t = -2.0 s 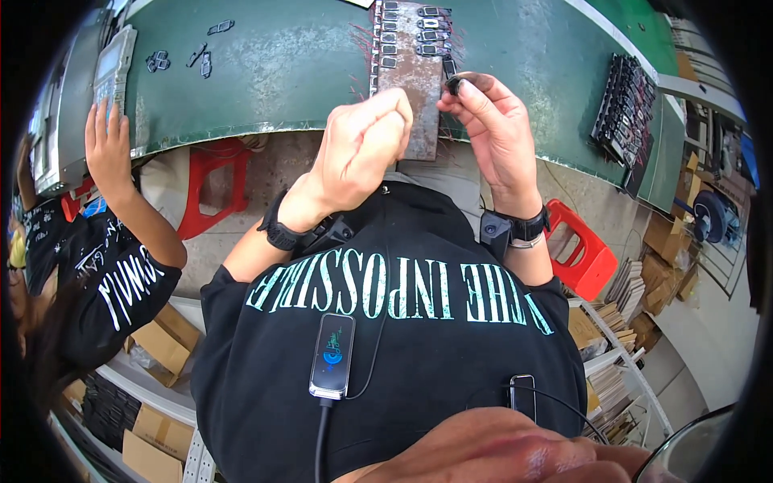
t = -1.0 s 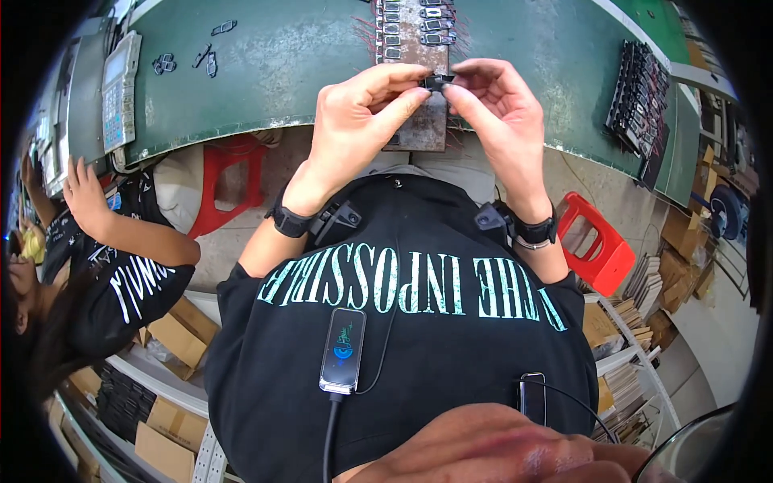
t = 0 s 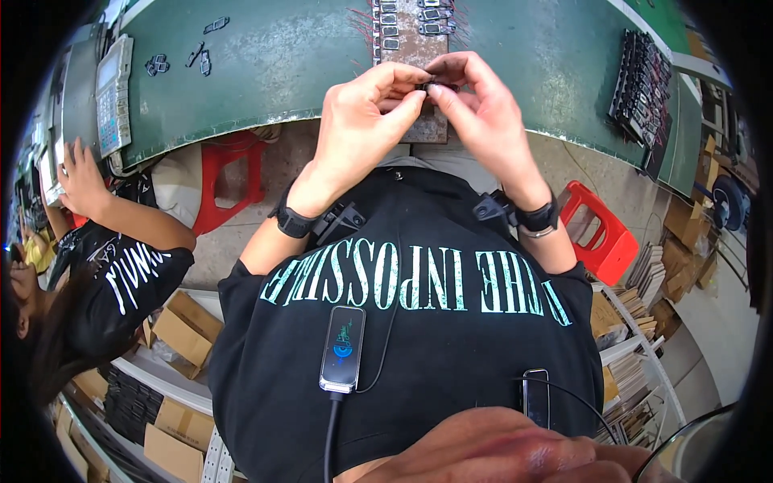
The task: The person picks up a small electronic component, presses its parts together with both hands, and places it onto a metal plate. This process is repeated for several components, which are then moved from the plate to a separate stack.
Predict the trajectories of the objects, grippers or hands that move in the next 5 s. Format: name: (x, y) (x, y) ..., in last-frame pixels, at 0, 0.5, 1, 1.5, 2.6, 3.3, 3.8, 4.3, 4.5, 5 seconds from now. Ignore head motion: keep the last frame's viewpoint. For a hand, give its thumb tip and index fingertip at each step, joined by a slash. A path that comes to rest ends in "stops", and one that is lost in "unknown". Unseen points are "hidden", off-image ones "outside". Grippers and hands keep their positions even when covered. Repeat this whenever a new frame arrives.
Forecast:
small black electronic component: (426, 86) (434, 54) (436, 44) stops
black plastic housing: (194, 54) (194, 54) (194, 54) hidden (317, 48) (322, 55) (320, 53) (362, 41) (401, 56) (418, 73)
small wired speaker: hidden (392, 101) (392, 101) (406, 97) (479, 64) (476, 77) (482, 73) (429, 67) (413, 62) (421, 74)
left hand: (420, 98)/(423, 78) (385, 84)/(389, 63) (295, 84)/(298, 66) (217, 54)/(198, 40) (323, 62)/(325, 48) (326, 64)/(312, 50) (317, 63)/(303, 47) (356, 63)/(347, 40) (391, 72)/(388, 44) (400, 88)/(406, 60)
right hand: (429, 91)/(427, 69) (449, 58)/(449, 47) (418, 92)/(412, 77) (413, 110)/(407, 94) (495, 68)/(485, 49) (493, 75)/(481, 61) (491, 74)/(480, 60) (445, 73)/(439, 52) (428, 69)/(424, 48) (435, 75)/(432, 59)

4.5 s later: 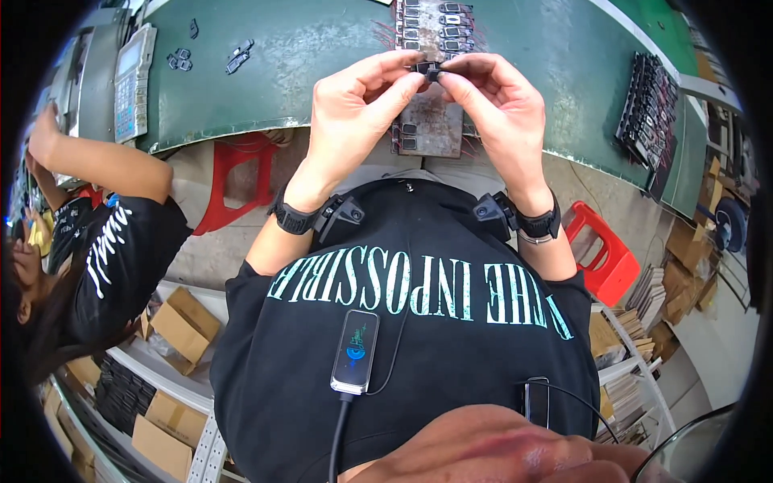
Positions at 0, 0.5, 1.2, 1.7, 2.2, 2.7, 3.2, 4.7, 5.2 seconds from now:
black plastic housing: (424, 69) (438, 86) (441, 104) (445, 108) (461, 73) (466, 81) stops
small wired speaker: (435, 75) (441, 87) (442, 104) (445, 108) (459, 73) (464, 81) stops
black plastic housing: (237, 63) (237, 63) (237, 63) (237, 63) (237, 63) (237, 63) (251, 54) (356, 74) (422, 93)
small wired speaker: (409, 129) (409, 129) (409, 129) (409, 129) (409, 129) (409, 129) (432, 119) (478, 101) (446, 95)
left hand: (413, 83)/(411, 57) (420, 99)/(427, 73) (431, 110)/(434, 95) (436, 117)/(433, 97) (379, 90)/(382, 76) (234, 77)/(226, 68) (264, 49)/(254, 39) (350, 81)/(348, 61) (412, 106)/(409, 82)
right hand: (448, 82)/(446, 63) (454, 89)/(452, 74) (452, 107)/(451, 83) (458, 113)/(457, 101) (473, 79)/(477, 66) (429, 134)/(420, 118) (439, 129)/(431, 110) (490, 107)/(477, 96) (460, 107)/(455, 90)

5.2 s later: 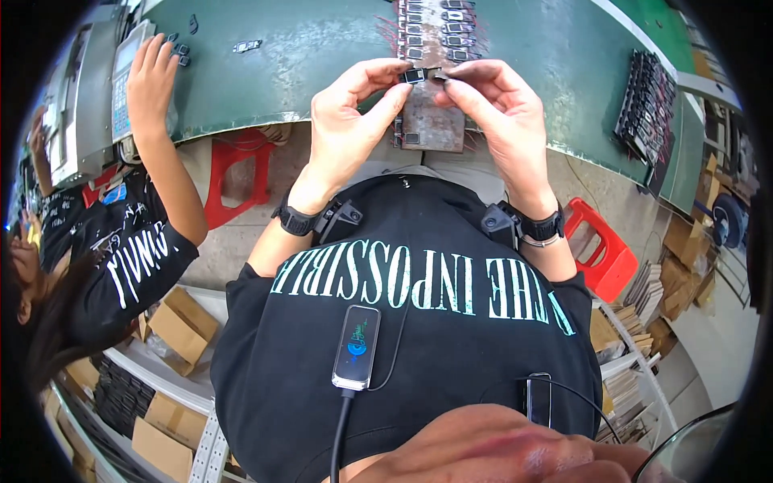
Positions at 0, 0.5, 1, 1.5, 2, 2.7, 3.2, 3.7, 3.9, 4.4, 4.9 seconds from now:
black plastic housing: (414, 76) (432, 90) (436, 95) (447, 105) (461, 85) (461, 67) (459, 79) stops
small wired speaker: (438, 76) (435, 90) (438, 95) (446, 105) (459, 85) (458, 67) (458, 79) stops
black plastic housing: (248, 46) (248, 46) (248, 46) (248, 46) (248, 46) (248, 46) (248, 46) (254, 45) (267, 44) (306, 45) (404, 51)
small wired speaker: (412, 139) (412, 139) (412, 139) (412, 139) (412, 139) (412, 140) (413, 141) (443, 120) (480, 99) (483, 83) (473, 87)
left hand: (404, 90)/(401, 67) (421, 100)/(419, 77) (427, 105)/(426, 84) (418, 103)/(417, 83) (381, 87)/(386, 71) (446, 121)/(456, 92) (255, 75)/(248, 59) (254, 51)/(252, 36) (269, 51)/(266, 37) (298, 58)/(288, 43) (385, 65)/(381, 41)
right hand: (453, 89)/(448, 72) (446, 95)/(444, 82) (444, 98)/(445, 76) (460, 112)/(464, 93) (478, 90)/(478, 75) (481, 89)/(477, 71) (414, 151)/(407, 134) (448, 128)/(444, 108) (483, 108)/(483, 84) (493, 89)/(491, 65) (485, 86)/(476, 67)

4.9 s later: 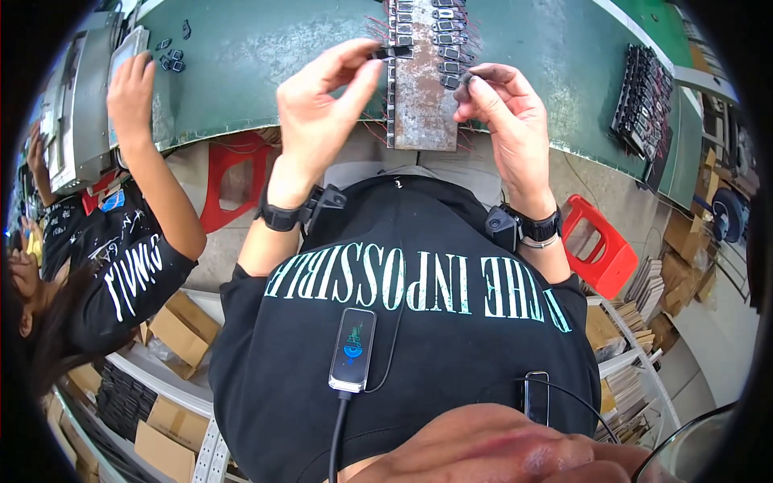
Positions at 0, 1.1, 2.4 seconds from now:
black plastic housing: (393, 52) (442, 90) (448, 109)
small wired speaker: (465, 87) (448, 92) (453, 110)
left hand: (373, 67)/(369, 42) (428, 102)/(431, 75) (436, 116)/(444, 94)
right hand: (477, 86)/(468, 66) (459, 100)/(460, 83) (463, 108)/(459, 93)

